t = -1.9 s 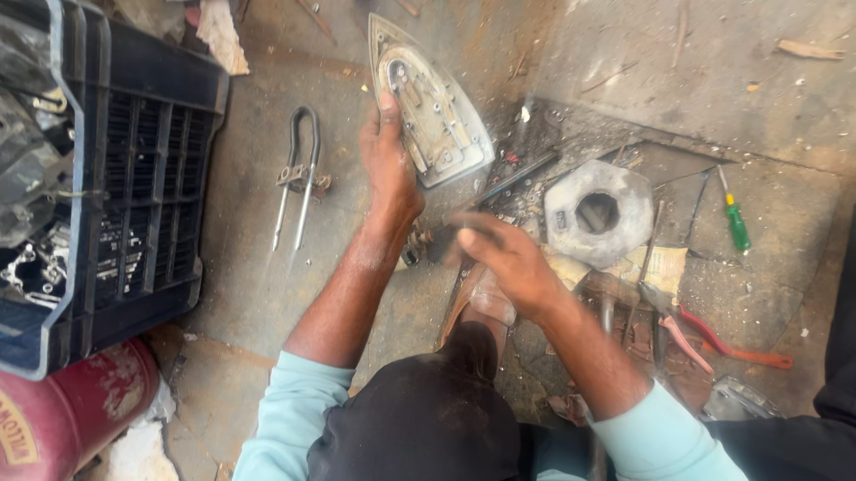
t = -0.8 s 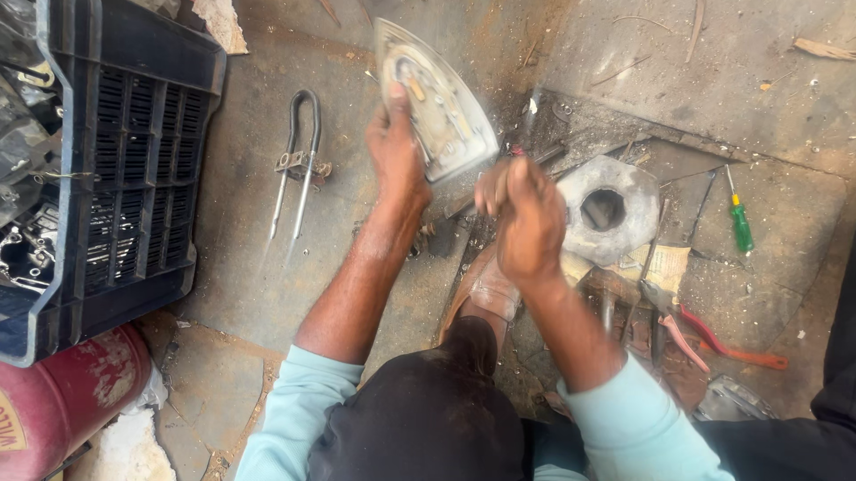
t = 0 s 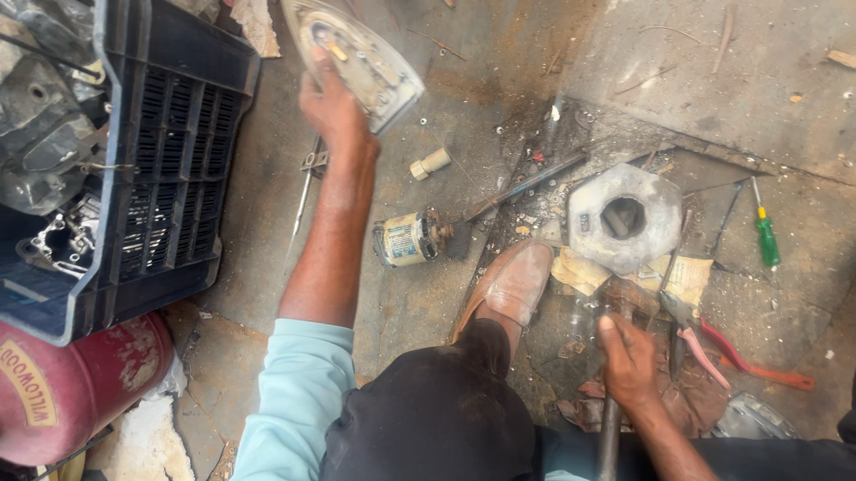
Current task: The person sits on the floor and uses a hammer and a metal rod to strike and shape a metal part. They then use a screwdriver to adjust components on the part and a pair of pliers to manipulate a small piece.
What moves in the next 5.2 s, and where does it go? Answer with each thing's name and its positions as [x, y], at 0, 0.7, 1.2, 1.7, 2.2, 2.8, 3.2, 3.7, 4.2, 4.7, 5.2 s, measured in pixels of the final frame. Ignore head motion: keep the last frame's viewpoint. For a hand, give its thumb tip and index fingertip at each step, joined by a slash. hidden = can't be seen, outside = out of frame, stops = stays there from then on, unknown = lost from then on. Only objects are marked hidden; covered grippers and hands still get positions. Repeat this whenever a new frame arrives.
metal clothes iron soleplate: [358, 64] [442, 116] [452, 124] [454, 134] [457, 138] [451, 138] [448, 128] [329, 65] [423, 108] [471, 125] [487, 158]
left hand: [320, 57]/[341, 66] [410, 102]/[426, 111] [423, 111]/[437, 119] [424, 120]/[440, 120] [425, 127]/[441, 134] [421, 116]/[438, 119] [419, 118]/[433, 120] [306, 53]/[323, 56] [388, 87]/[406, 91] [437, 109]/[455, 107] [469, 155]/[463, 144]
right hand: [608, 322]/[600, 343] [487, 221]/[537, 163] [510, 210]/[518, 183] [516, 211]/[497, 219] [513, 226]/[503, 252] [504, 291]/[504, 313] [502, 327]/[508, 349] [527, 404]/[533, 415] [677, 240]/[688, 237] [573, 227]/[598, 227] [665, 288]/[689, 285]

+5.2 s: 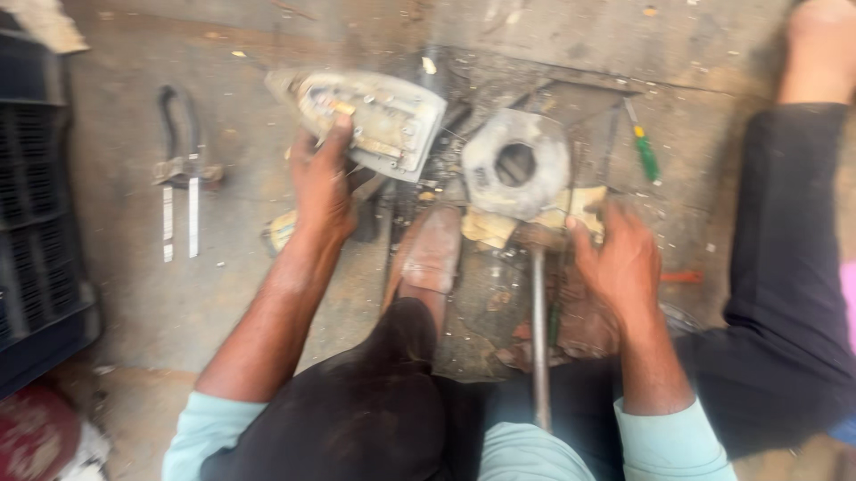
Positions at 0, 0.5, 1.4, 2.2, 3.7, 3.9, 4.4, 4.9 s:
metal clothes iron soleplate: [368, 120] [440, 185] [475, 225] [458, 146] [447, 121] [446, 126] [445, 128] [437, 130]
left hand: [344, 122]/[339, 109] [437, 196]/[426, 179] [456, 231]/[450, 210] [458, 166]/[447, 142] [427, 128]/[425, 108] [433, 139]/[425, 112] [427, 134]/[428, 119] [424, 138]/[421, 115]
right hand: [573, 222]/[595, 215] [576, 266]/[585, 259] [561, 211]/[562, 214] [551, 230]/[572, 201] [533, 248]/[553, 206] [531, 251]/[551, 209] [528, 255]/[546, 212] [526, 257]/[541, 214]

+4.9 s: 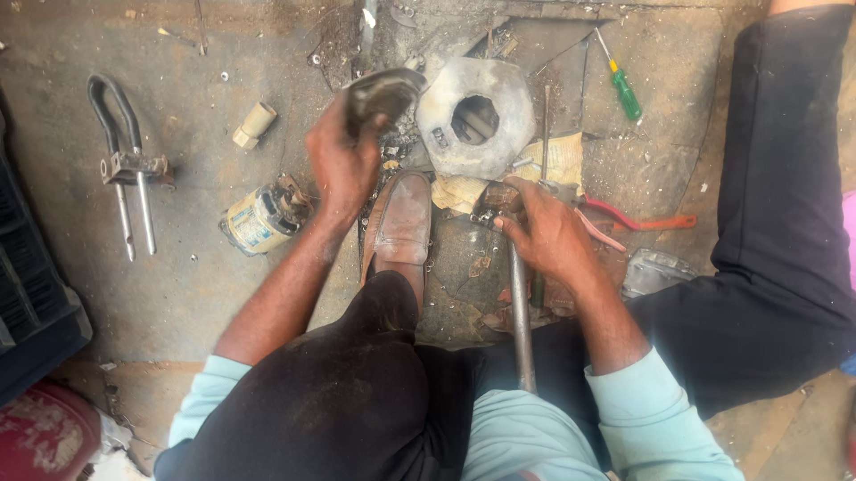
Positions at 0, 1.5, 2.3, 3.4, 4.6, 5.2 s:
metal clothes iron soleplate: [384, 98] [369, 84] [392, 103] [381, 100] [395, 111] [380, 99]
left hand: [372, 108]/[363, 83] [371, 107]/[363, 100] [377, 121]/[370, 113] [364, 113]/[355, 101] [375, 118]/[372, 101] [362, 124]/[359, 100]

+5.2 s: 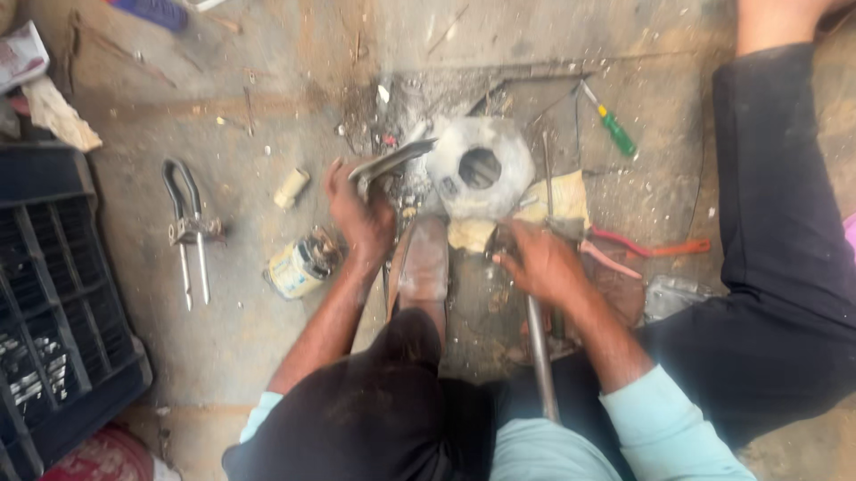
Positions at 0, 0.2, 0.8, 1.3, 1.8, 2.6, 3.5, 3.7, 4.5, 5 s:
metal clothes iron soleplate: [392, 162] [380, 165] [406, 160] [390, 175] [416, 191] [416, 194] [419, 200] [416, 194] [439, 193] [452, 195]
red and pink handled pliers: [602, 246] [602, 246] [602, 246] [602, 246] [602, 246] [602, 246] [602, 246] [602, 246] [587, 232] [529, 260]
left hand: [377, 183]/[374, 164] [368, 176]/[369, 162] [380, 172]/[378, 158] [376, 170]/[347, 154] [393, 190]/[383, 171] [393, 191]/[371, 168] [399, 191]/[397, 181] [391, 187]/[386, 176] [392, 196]/[398, 193] [437, 205]/[424, 203]
right hand: [499, 265]/[509, 228] [498, 261]/[504, 220] [495, 256]/[501, 214] [495, 261]/[506, 217] [474, 240]/[481, 205] [482, 230]/[478, 233] [445, 236]/[446, 249] [445, 260]/[455, 254] [585, 251]/[599, 226] [523, 284]/[520, 265]

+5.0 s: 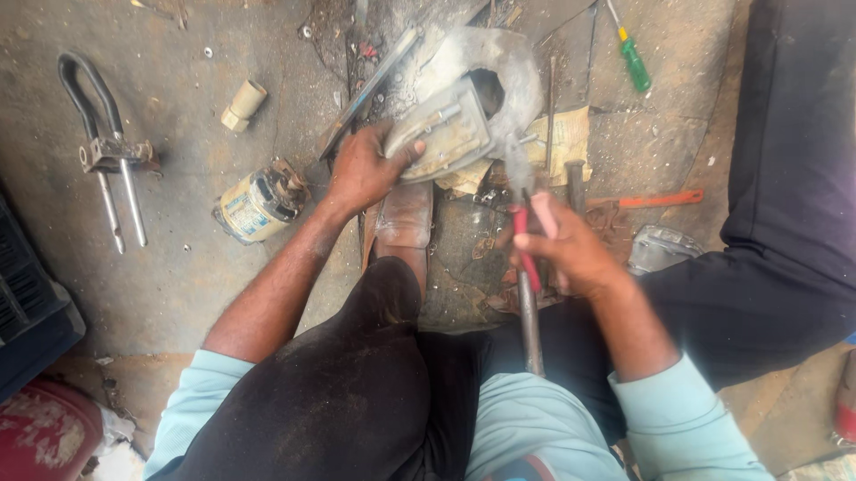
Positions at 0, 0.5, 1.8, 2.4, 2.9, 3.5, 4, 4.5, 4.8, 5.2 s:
metal clothes iron soleplate: [439, 131] [441, 124] [438, 124] [439, 116] [437, 113] [433, 116] [433, 120] [437, 123] stops
red and pink handled pliers: [527, 211] [535, 174] [540, 149] [533, 146] [527, 150] [516, 159] [525, 181] [527, 161] [524, 155] [527, 167]
left hand: [422, 142]/[405, 139] [421, 147]/[394, 151] [416, 148]/[387, 147] [426, 145]/[390, 123] [420, 133]/[389, 119] [416, 136]/[381, 115] [421, 140]/[386, 119] [423, 146]/[387, 133] [426, 145]/[388, 127] [427, 143]/[391, 127]
right hand: [517, 237]/[513, 216] [539, 202]/[543, 162] [589, 154]/[540, 131] [554, 146]/[562, 129] [563, 154]/[560, 132] [546, 168]/[565, 152] [522, 208]/[524, 194] [554, 166]/[541, 135] [559, 161]/[534, 119] [550, 194]/[544, 159]

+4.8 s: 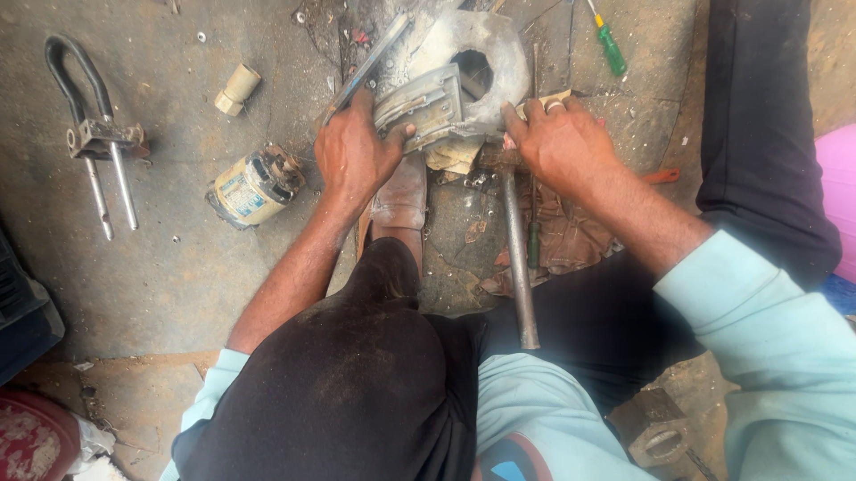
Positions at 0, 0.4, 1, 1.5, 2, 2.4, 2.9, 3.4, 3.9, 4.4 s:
metal clothes iron soleplate: [420, 107] [422, 111] [421, 108] [420, 106] [407, 97] [410, 104] [412, 98] [419, 91] [415, 85] [410, 79]
red and pink handled pliers: [506, 138] [508, 151] [499, 156] [494, 163] [509, 181] [511, 178] [577, 146] [597, 151] stops
long screwdriver with dark green handle: [534, 187] [534, 187] [534, 187] [534, 187] [534, 187] [534, 187] [534, 187] [537, 157] [560, 135] [501, 184]
left hand: [411, 130]/[373, 113] [412, 128]/[375, 113] [407, 122]/[374, 108] [406, 123]/[369, 101] [394, 117]/[374, 112] [404, 123]/[368, 98] [395, 155]/[369, 66] [422, 148]/[374, 86] [425, 136]/[369, 82] [423, 138]/[367, 74]
right hand: [539, 143]/[513, 103] [532, 176]/[524, 143] [523, 187]/[529, 150] [510, 186]/[525, 146] [504, 201]/[503, 183] [507, 203]/[500, 188] [571, 169]/[577, 140] [535, 210]/[546, 211] [572, 204]/[580, 187] [582, 242]/[583, 204]

